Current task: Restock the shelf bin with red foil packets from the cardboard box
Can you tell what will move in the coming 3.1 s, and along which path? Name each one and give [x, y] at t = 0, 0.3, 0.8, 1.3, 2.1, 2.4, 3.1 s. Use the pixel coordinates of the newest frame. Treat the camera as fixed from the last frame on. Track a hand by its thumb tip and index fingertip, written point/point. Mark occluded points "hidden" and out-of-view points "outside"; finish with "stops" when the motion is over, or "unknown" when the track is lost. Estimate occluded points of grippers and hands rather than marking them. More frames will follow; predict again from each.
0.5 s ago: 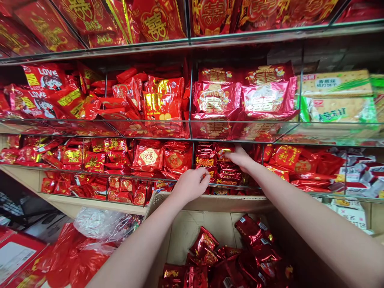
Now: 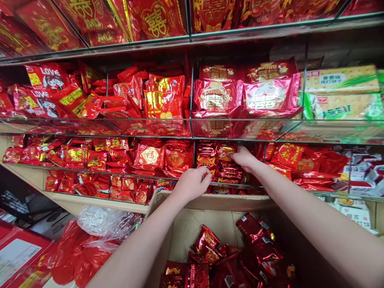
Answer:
red foil packet with gold emblem: hidden hidden hidden [238, 251] [222, 175] [222, 175] [224, 169]
left hand: [209, 176]/[210, 179] [209, 175]/[210, 179] [211, 176]/[211, 178] [211, 176]/[212, 178] [223, 163]/[221, 161] [224, 166]/[223, 162] [212, 161]/[208, 166]
right hand: [226, 155]/[227, 148] [230, 156]/[231, 150] [235, 188]/[228, 181] [253, 272]/[241, 271] [230, 166]/[227, 168] [229, 171]/[229, 169] [229, 176]/[227, 174]

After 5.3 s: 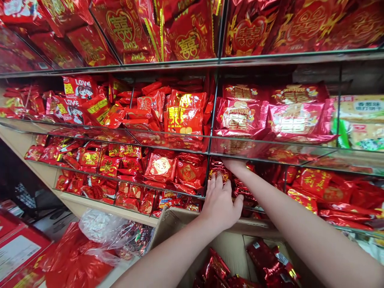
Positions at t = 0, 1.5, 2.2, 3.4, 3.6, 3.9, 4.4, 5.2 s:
red foil packet with gold emblem: hidden [228, 282] [233, 239] hidden hidden hidden hidden hidden
left hand: [241, 197]/[230, 181] [242, 251]/[252, 243] [232, 224]/[229, 216] [222, 198]/[225, 195] [222, 198]/[224, 195] [222, 197]/[223, 196] [221, 197]/[221, 197] [227, 202]/[228, 198]
right hand: [215, 151]/[216, 149] [242, 271]/[245, 283] [248, 234]/[243, 231] unknown

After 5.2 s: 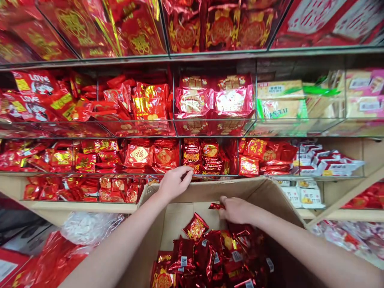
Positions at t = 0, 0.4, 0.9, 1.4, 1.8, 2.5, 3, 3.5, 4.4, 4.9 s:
red foil packet with gold emblem: [217, 206] [213, 180] [208, 183] [207, 177] [200, 174] [194, 173] [198, 175] [199, 176] [206, 212] [204, 214]
red foil packet with gold emblem: hidden hidden hidden hidden hidden hidden hidden [214, 278] [215, 254] [220, 237]
left hand: [192, 172]/[195, 171] [206, 166]/[208, 179] [198, 170]/[201, 182] [202, 172]/[201, 169] [197, 166]/[196, 166] [191, 165]/[191, 166] [193, 166]/[194, 167] [193, 167]/[194, 167] [205, 206]/[207, 205] [200, 206]/[202, 207]
right hand: [221, 210]/[222, 209] [218, 167]/[218, 178] [210, 182]/[210, 179] [216, 191]/[213, 185] [209, 238]/[207, 234] [207, 266]/[205, 253] [217, 236]/[216, 232] [220, 267]/[215, 261] [223, 254]/[217, 247] [226, 231]/[222, 228]

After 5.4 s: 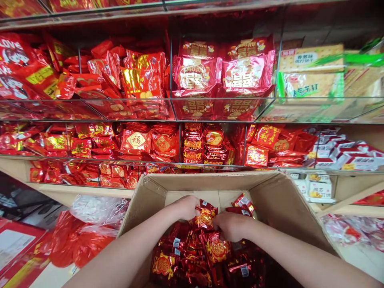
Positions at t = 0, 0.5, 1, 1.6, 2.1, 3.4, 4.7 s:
red foil packet with gold emblem: [205, 216] [205, 218] [205, 221] [193, 215] [196, 212] hidden hidden
red foil packet with gold emblem: [217, 247] [217, 258] [217, 258] [213, 219] [202, 227] stops
red and yellow foil packet: hidden hidden hidden hidden hidden [215, 185] [212, 138]
left hand: [198, 214]/[198, 214] [196, 218]/[196, 220] [195, 222]/[195, 222] [188, 212]/[190, 211] [186, 212]/[189, 213] [211, 182]/[212, 179] [209, 153]/[207, 137]
right hand: [225, 241]/[220, 237] [221, 249]/[216, 240] [224, 248]/[221, 242] [221, 211]/[220, 214] [225, 228]/[223, 221] [218, 191]/[216, 177] [213, 142]/[218, 132]

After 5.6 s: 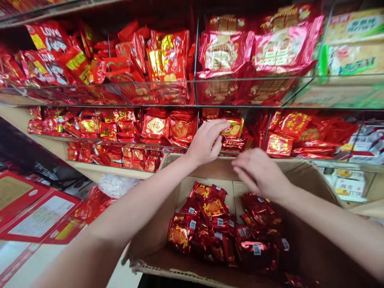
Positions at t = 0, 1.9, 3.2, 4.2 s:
left hand: [219, 138]/[229, 127] [225, 140]/[225, 127] [224, 139]/[227, 128] [216, 128]/[222, 122]

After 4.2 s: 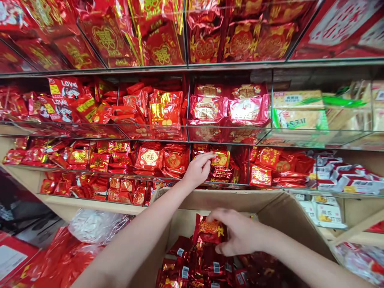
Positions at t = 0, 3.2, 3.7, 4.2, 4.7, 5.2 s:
red foil packet with gold emblem: hidden hidden hidden [182, 253] [220, 184] [226, 189]
left hand: [209, 162]/[213, 156] [215, 180]/[212, 177] [213, 179]/[212, 175] [212, 179]/[211, 172] [214, 178]/[217, 176] [216, 176]/[213, 183]
right hand: [220, 248]/[211, 225] [221, 156]/[223, 150] unknown

